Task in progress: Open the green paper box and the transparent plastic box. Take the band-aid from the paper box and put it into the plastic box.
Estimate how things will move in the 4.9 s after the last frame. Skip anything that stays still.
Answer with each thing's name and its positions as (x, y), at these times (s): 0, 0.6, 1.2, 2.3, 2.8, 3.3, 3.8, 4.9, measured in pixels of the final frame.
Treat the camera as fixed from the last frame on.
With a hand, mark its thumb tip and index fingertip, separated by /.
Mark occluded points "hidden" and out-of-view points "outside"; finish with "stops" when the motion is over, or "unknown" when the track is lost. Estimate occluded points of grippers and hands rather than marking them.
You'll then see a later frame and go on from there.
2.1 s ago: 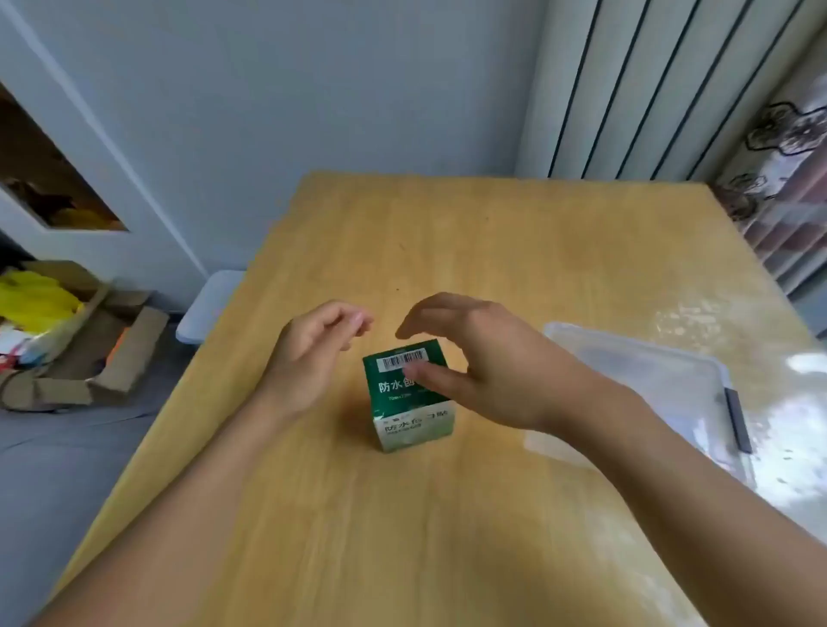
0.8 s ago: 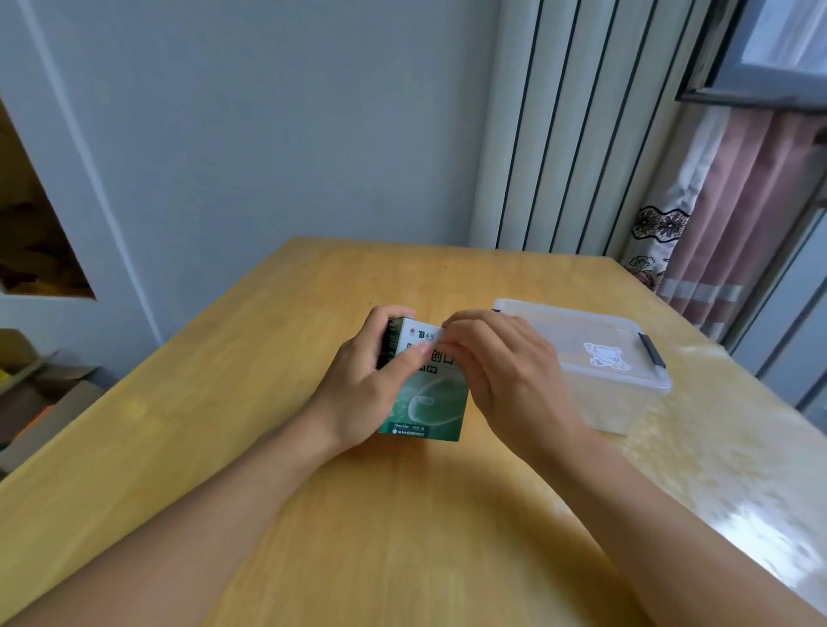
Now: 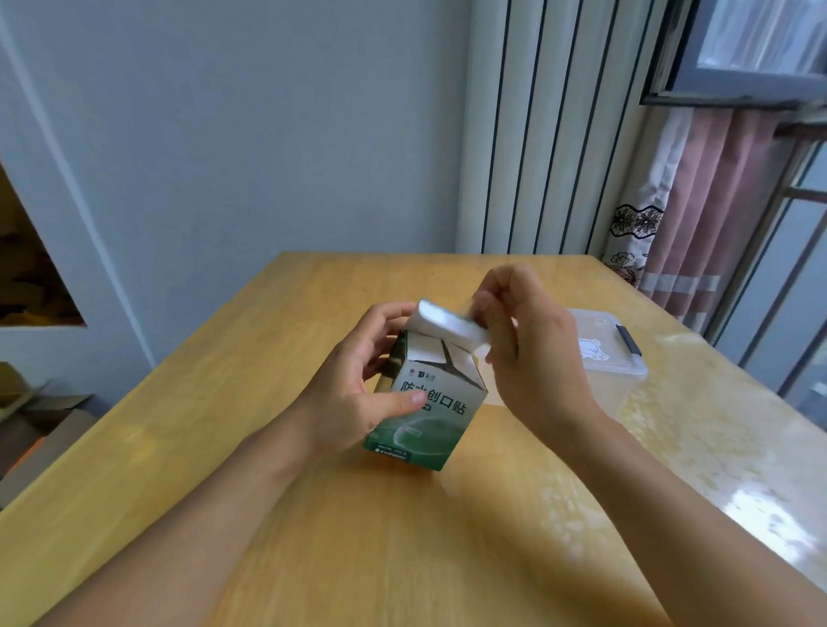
green paper band-aid box: (428, 401) (395, 413) (403, 411) (378, 364) (378, 364) (378, 364) (378, 364) (370, 368)
transparent plastic box: (597, 379) (597, 379) (597, 379) (562, 391) (562, 398) (552, 392) stops
transparent plastic lid: (588, 343) (588, 343) (588, 343) (568, 352) (560, 347) (657, 373) (651, 378) (651, 378)
left hand: (426, 395)/(421, 314) (348, 309)/(373, 317) (391, 354)/(395, 345) (508, 339)/(474, 322) (462, 361)/(480, 386) (458, 337)/(454, 372) (361, 320)/(312, 250) (362, 324)/(344, 271)
right hand: (484, 294)/(484, 305) (397, 398)/(428, 333) (472, 350)/(444, 350) (630, 311)/(633, 352) (574, 403)/(547, 315) (618, 349)/(682, 363) (402, 302)/(398, 303) (387, 341)/(380, 339)

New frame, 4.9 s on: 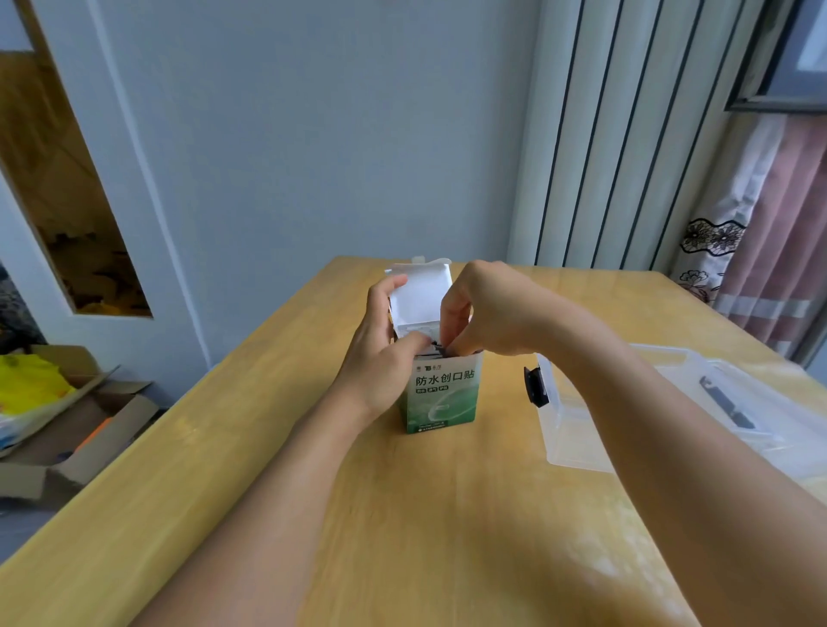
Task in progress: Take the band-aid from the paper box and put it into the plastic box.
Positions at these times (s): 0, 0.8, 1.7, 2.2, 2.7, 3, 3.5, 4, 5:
stack of wrapped band-aids: (443, 350) (485, 280) (565, 346) (557, 346) (550, 350) (547, 340) (562, 333) (610, 309) (567, 431)
left hand: (427, 332)/(411, 277) (399, 285)/(363, 252) (567, 290)/(614, 327) (533, 290)/(606, 312) (528, 296)/(577, 315) (521, 289)/(581, 315) (537, 289)/(599, 326) (540, 281)/(558, 314) (553, 370)/(547, 379)
right hand: (452, 351)/(447, 348) (503, 235)/(505, 254) (562, 414)/(523, 250) (541, 425)/(517, 254) (526, 420)/(505, 262) (568, 273)/(556, 268) (565, 302)/(563, 311) (618, 299)/(598, 300) (586, 447)/(575, 407)

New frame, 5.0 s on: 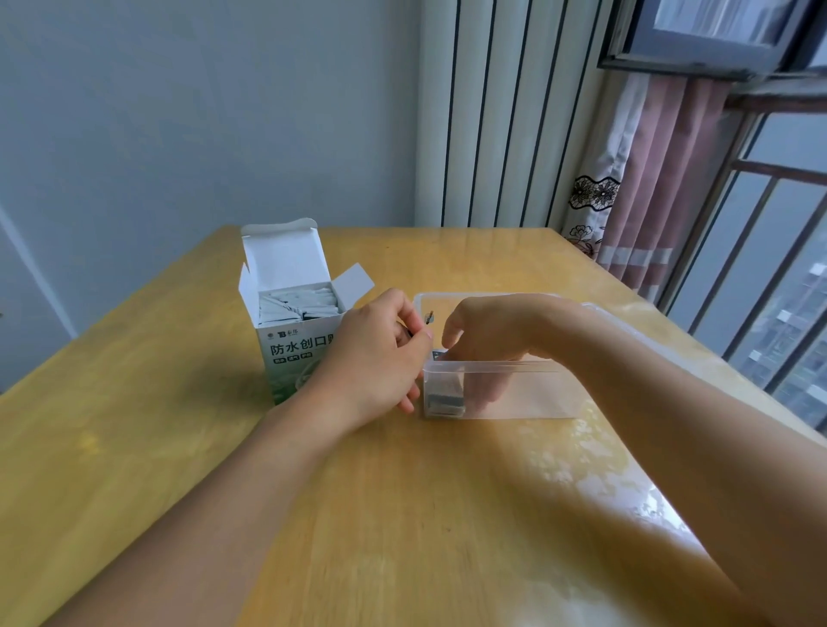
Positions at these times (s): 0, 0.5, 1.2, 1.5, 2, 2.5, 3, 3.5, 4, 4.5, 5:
stack of wrapped band-aids: hidden hidden hidden hidden hidden hidden hidden hidden hidden (300, 312) (323, 235)
left hand: (424, 326)/(417, 335) (426, 326)/(418, 334) (402, 248)/(389, 275) (279, 243)/(269, 253) (287, 241)/(281, 258) (269, 213)/(277, 249) (263, 209)/(274, 251) (250, 207)/(269, 253) (259, 210)/(274, 256) (265, 211)/(279, 257) (277, 209)/(277, 248)
right hand: (462, 398)/(456, 361) (449, 395)/(442, 354) (433, 320)/(436, 299) (305, 272)/(309, 272) (305, 316)/(311, 310) (319, 312)/(308, 306) (324, 310)/(309, 310) (316, 307)/(309, 313) (314, 310)/(315, 311) (326, 312)/(313, 312) (367, 199)/(349, 191)

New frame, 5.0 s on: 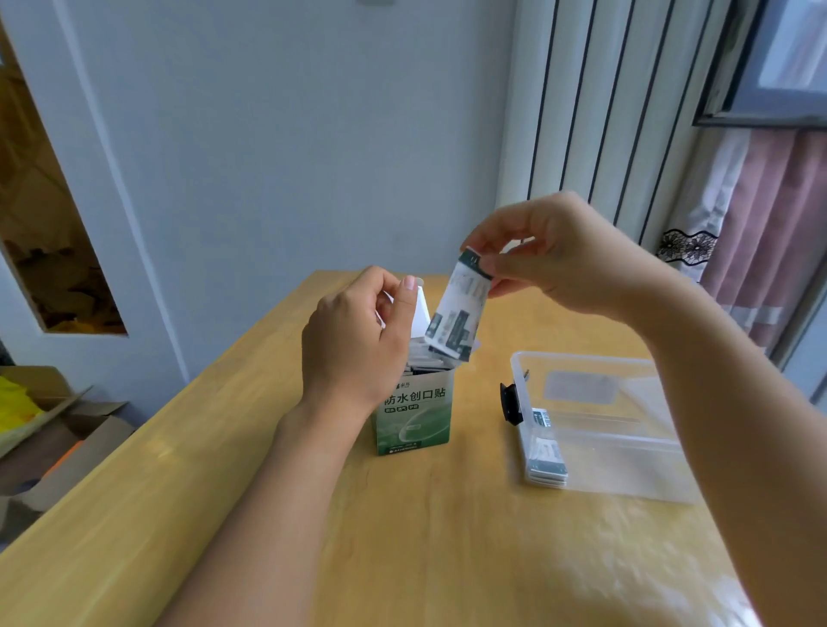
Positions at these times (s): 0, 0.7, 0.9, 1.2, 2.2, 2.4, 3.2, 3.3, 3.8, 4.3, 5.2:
stack of wrapped band-aids: (459, 305) (520, 337) (520, 340) (519, 343) (534, 343) (613, 351) (574, 447) (575, 447) (581, 458) stops
left hand: (407, 276)/(399, 307) (501, 315)/(557, 332) (511, 323)/(566, 340) (508, 331)/(559, 348) (504, 317)/(537, 333) (494, 316)/(519, 327) (528, 359)/(544, 365) (527, 357)/(542, 362) (494, 301)/(506, 305) (354, 298)/(357, 314) (384, 280)/(379, 291)
right hand: (485, 267)/(472, 261) (529, 301)/(507, 283) (521, 309)/(494, 286) (522, 306)/(489, 298) (536, 331)/(533, 333) (612, 336)/(608, 335) (576, 428)/(572, 413) (573, 435)/(570, 415) (556, 360)/(550, 342) (418, 358)/(419, 360) (446, 276)/(445, 286)

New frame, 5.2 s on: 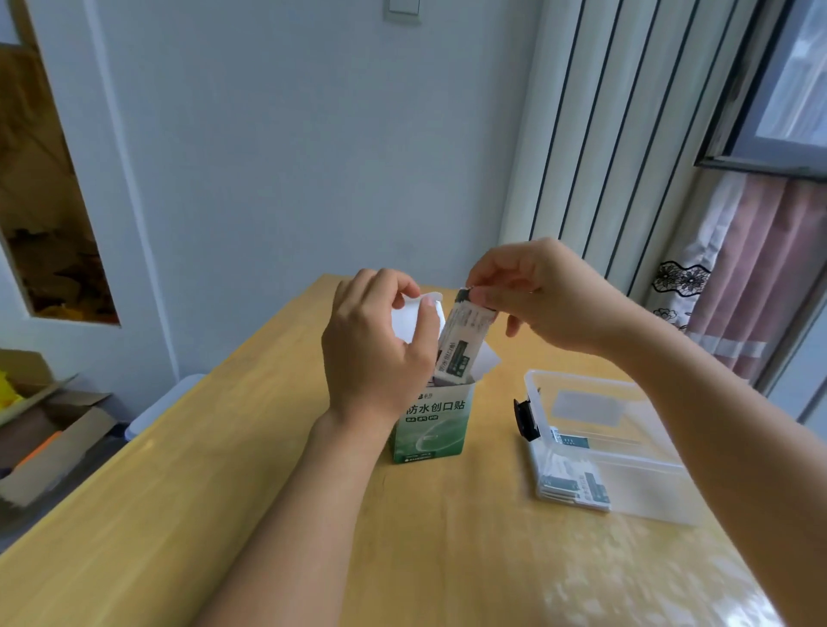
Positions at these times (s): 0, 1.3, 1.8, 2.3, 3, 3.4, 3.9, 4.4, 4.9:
stack of wrapped band-aids: (463, 336) (559, 323) (619, 395) (591, 380) (603, 456) (589, 467) stops
left hand: (420, 293)/(412, 303) (575, 339)/(569, 318) (613, 371)/(640, 400) (580, 346)/(624, 376) (583, 426)/(576, 425) (585, 428)/(579, 427) (598, 401)/(591, 389) (375, 273)/(395, 301) (393, 283)/(410, 312)
right hand: (477, 294)/(476, 303) (562, 328)/(545, 318) (586, 327)/(548, 295) (587, 342)/(556, 315) (606, 433)/(591, 430) (580, 437)/(569, 424) (585, 442)/(586, 426) (446, 360)/(445, 360) (455, 369)/(443, 379)

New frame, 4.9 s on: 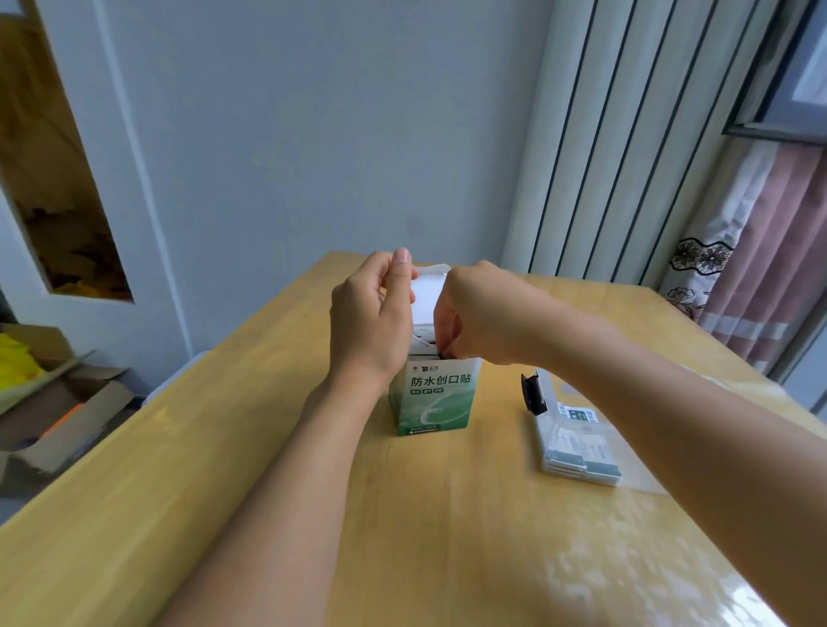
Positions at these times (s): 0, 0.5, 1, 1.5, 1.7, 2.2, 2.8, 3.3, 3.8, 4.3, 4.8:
stack of wrapped band-aids: hidden (462, 337) (549, 321) (544, 328) (539, 341) (538, 339) (572, 346) (623, 420) (596, 437) (594, 443) (595, 446)
left hand: (396, 252)/(413, 283) (408, 255)/(415, 289) (513, 265)/(569, 313) (537, 306)/(584, 328) (525, 302)/(577, 318) (533, 307)/(581, 317) (556, 312)/(607, 334) (550, 318)/(586, 354) (542, 318)/(582, 353) (540, 308)/(585, 347) (534, 302)/(577, 337)
right hand: (460, 342)/(447, 351) (450, 320)/(458, 324) (569, 281)/(562, 284) (530, 402)/(529, 242) (524, 402)/(523, 250) (522, 396)/(513, 270) (586, 328)/(590, 334) (629, 392)/(623, 395) (603, 409)/(597, 413) (588, 423)/(597, 414) (586, 421)/(609, 416)

